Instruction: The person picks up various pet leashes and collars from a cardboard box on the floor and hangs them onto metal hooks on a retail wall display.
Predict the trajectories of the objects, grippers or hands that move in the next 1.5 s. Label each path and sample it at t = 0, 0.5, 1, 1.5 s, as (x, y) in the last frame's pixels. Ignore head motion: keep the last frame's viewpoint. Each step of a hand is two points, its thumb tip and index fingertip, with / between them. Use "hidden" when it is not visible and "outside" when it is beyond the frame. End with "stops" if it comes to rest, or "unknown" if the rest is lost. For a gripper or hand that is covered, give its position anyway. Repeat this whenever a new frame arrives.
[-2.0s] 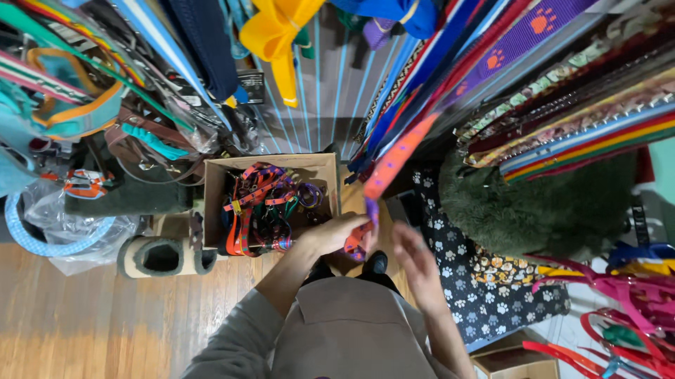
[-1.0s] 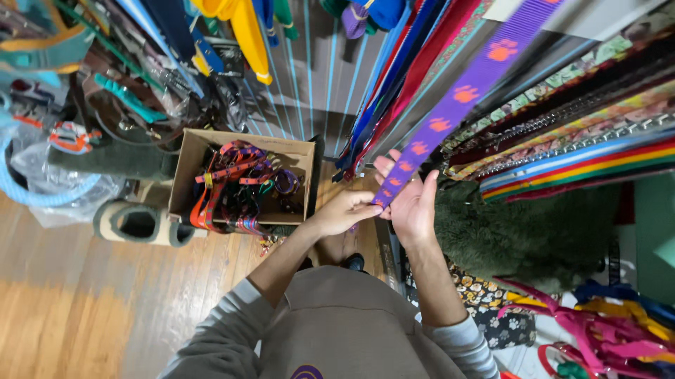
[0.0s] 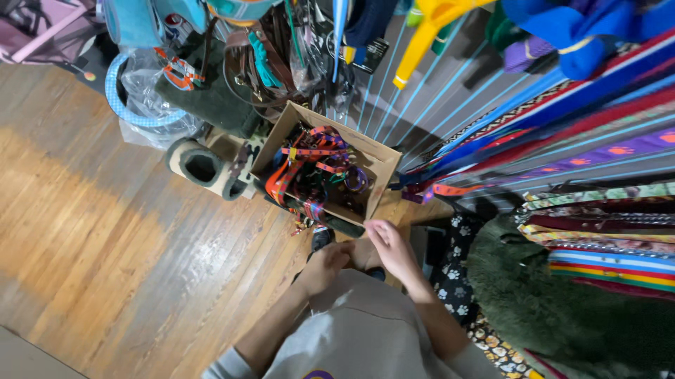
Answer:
thin purple patterned leash: hidden (354, 189) (350, 192) (343, 203)
left hand: (349, 254)/(356, 243) (313, 237)/(322, 229) (306, 232)/(316, 225) (324, 204)/(329, 192)
right hand: (366, 230)/(366, 223) (359, 209)/(359, 215) (348, 203)/(343, 200) (348, 213)/(349, 210)

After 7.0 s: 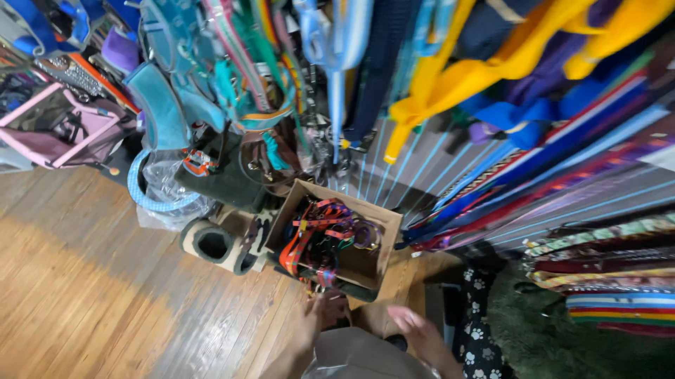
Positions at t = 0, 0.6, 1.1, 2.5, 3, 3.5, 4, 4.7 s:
yellow and purple leash: (364, 234) (364, 234) (363, 238) (534, 306) (508, 312) (497, 323) (535, 304) (511, 289)
left hand: (323, 290)/(342, 292) (283, 289)/(296, 287) (299, 284)/(313, 282) (474, 307)/(475, 302) (483, 278)/(474, 282) (522, 276)/(521, 264) (634, 242)/(619, 235) outside
right hand: (398, 318)/(390, 309) (367, 260)/(365, 258) (360, 263)/(357, 256) (578, 352)/(550, 312) (540, 355)/(514, 314) (536, 370)/(507, 325) (457, 376)/(445, 349) (461, 365)/(450, 342)

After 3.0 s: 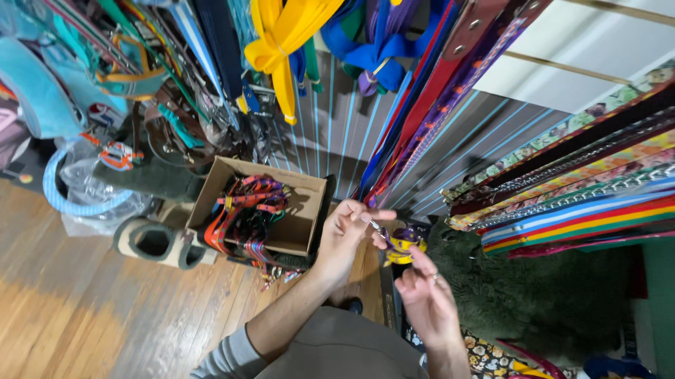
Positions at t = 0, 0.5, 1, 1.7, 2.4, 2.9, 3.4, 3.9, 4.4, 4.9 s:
yellow and purple leash: (403, 246) (394, 257) (406, 227) (383, 217) (392, 209) (412, 171) (434, 134) stops
left hand: (367, 214)/(364, 221) (398, 206)/(396, 196) (454, 149)/(442, 145) outside outside outside (463, 104)/(465, 99) (352, 271)/(348, 270) (306, 280)/(302, 282) (239, 268)/(239, 272)
right hand: (430, 278)/(413, 249) (424, 290)/(404, 258) (377, 316)/(365, 295) (386, 308)/(376, 290) (386, 303)/(377, 290) (386, 315)/(381, 294) unknown

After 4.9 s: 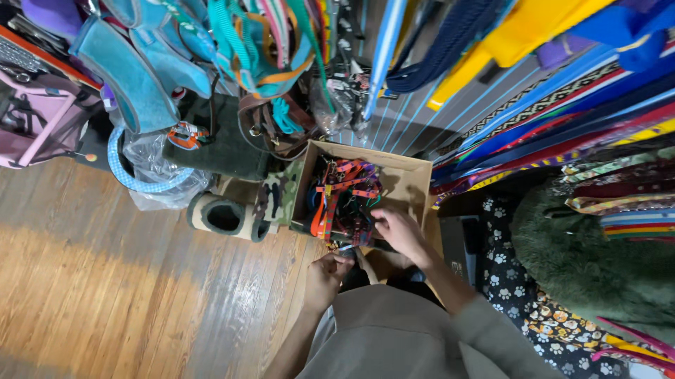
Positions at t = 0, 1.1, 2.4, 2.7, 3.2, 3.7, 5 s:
green leash with brown leather end: hidden hidden (462, 210) (511, 234) (592, 269) (579, 261) outside
left hand: (350, 261)/(350, 264) (325, 264)/(326, 269) (468, 255)/(472, 227) (534, 266)/(541, 251) (634, 281)/(668, 266) (671, 276)/outside unknown
right hand: (377, 223)/(371, 213) (354, 201)/(366, 206) (469, 215)/(468, 216) (527, 242)/(522, 243) (616, 284)/(598, 262) (615, 284)/(591, 259) (520, 274)/(508, 266)

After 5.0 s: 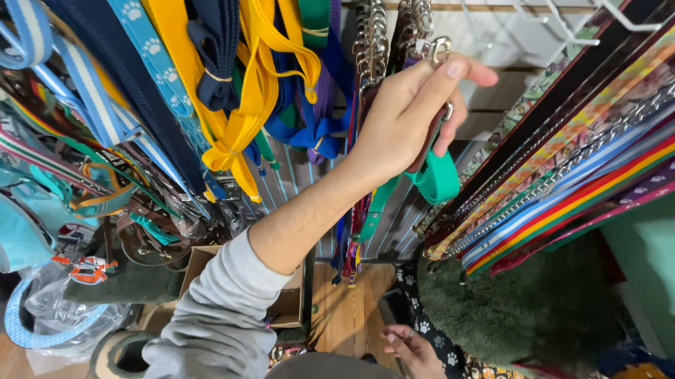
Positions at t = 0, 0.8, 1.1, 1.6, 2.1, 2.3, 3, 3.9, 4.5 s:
green leash with brown leather end: (430, 177) (426, 136) (391, 194) (399, 205) (365, 200) (362, 222) stops
thin blue and pink leash: (258, 332) (258, 332) (258, 332) (258, 332) (258, 332) (258, 332) (258, 332) (261, 327) (282, 323)
left hand: (456, 65)/(492, 80) (432, 74)/(443, 100) (416, 112)/(430, 125) (407, 142)/(432, 138) (371, 154)/(391, 141) (339, 178)/(360, 159) (205, 330)/(224, 318) (250, 341)/(260, 334) (267, 292)/(289, 286)
right hand: (392, 335)/(386, 330) (391, 337)/(383, 333) (389, 338)/(381, 336) (388, 335)/(381, 335) (387, 332)/(380, 332) (379, 333)/(373, 333) (318, 342)/(316, 340) (272, 327)/(269, 324) (293, 347)/(284, 348)

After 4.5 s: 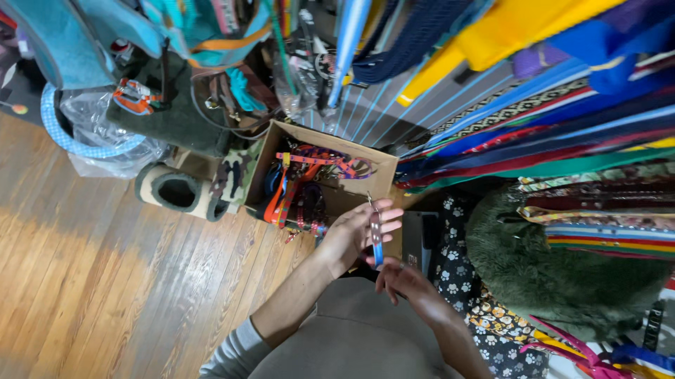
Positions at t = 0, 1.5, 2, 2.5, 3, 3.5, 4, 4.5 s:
thin blue and pink leash: (377, 242) outside outside (656, 187) (600, 204) outside (592, 131) hidden
left hand: (371, 208)/(391, 206) outside outside outside outside outside (480, 176)/(497, 167) (341, 212)/(342, 207)
right hand: (386, 271)/(366, 262) (461, 279)/(450, 253) (458, 276)/(446, 250) (459, 270)/(448, 248) (466, 274)/(456, 251) (460, 269)/(448, 247) (455, 263)/(439, 244) (438, 266)/(425, 252)

